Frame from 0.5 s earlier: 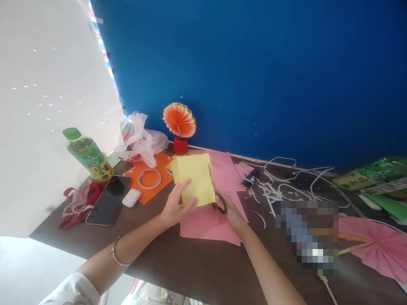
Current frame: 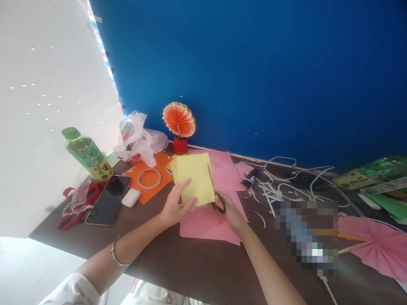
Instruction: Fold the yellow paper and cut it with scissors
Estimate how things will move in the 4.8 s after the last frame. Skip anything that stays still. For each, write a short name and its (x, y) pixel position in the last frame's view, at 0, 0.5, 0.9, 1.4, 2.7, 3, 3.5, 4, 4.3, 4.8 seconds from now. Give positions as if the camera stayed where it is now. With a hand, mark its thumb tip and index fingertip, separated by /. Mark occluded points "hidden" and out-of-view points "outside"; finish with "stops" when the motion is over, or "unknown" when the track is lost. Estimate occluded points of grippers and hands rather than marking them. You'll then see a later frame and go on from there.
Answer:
folded yellow paper: (195, 180) (194, 180) (195, 180) (201, 184) (200, 184) (203, 187) (203, 187) (198, 190) stops
left hand: (193, 198)/(191, 181) (193, 198)/(190, 180) (192, 197)/(190, 181) (195, 202)/(194, 184) (195, 203)/(194, 184) (196, 205)/(195, 185) (196, 205)/(196, 186) (190, 190)/(188, 174) stops
right hand: (214, 195)/(214, 206) (214, 194)/(213, 206) (213, 195)/(213, 206) (219, 193)/(208, 196) (217, 193)/(212, 200) (220, 192)/(208, 195) (220, 192)/(208, 193) (218, 193)/(206, 195) (217, 194)/(206, 196) (216, 195)/(212, 204)

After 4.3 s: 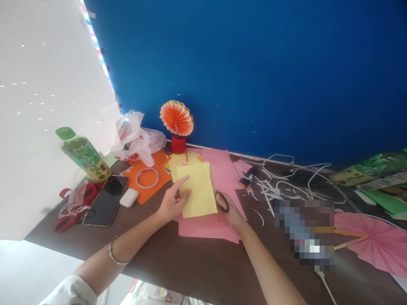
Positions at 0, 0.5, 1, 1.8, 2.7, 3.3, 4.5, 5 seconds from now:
right hand: (215, 193)/(205, 195) (214, 194)/(210, 202) (214, 194)/(212, 204) (213, 194)/(214, 204) (212, 193)/(219, 203) (214, 193)/(212, 202) (214, 194)/(215, 204) (214, 194)/(215, 203)

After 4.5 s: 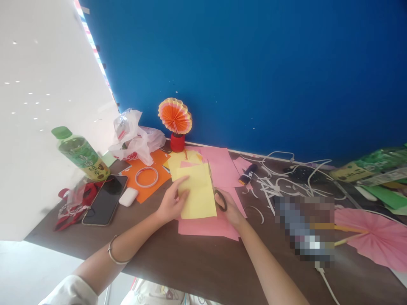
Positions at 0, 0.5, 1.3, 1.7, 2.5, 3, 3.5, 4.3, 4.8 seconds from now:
folded yellow paper: (195, 191) (194, 190) (194, 191) (194, 190) (191, 187) (163, 168) (175, 172) stops
black-handled scissors: (215, 191) (214, 190) (214, 190) (214, 189) (217, 184) (227, 181) (205, 196) stops
left hand: (186, 191)/(186, 177) (186, 191)/(186, 177) (186, 191)/(186, 177) (186, 191)/(186, 177) (183, 186)/(181, 173) (160, 171)/(154, 160) (173, 175)/(165, 162) (175, 178)/(168, 164) (176, 177)/(168, 164)
right hand: (214, 192)/(214, 202) (214, 192)/(214, 201) (213, 191)/(214, 200) (213, 191)/(217, 201) (217, 186)/(220, 198) (222, 182)/(223, 192) (204, 201)/(212, 207) (208, 197)/(212, 210) (208, 197)/(213, 210)

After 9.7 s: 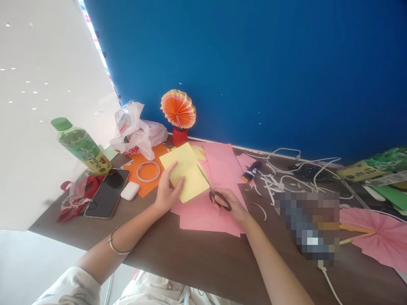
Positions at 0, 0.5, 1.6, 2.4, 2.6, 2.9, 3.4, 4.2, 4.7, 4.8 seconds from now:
folded yellow paper: (184, 172) (185, 172) (188, 175) (189, 176) (189, 176) (190, 178) stops

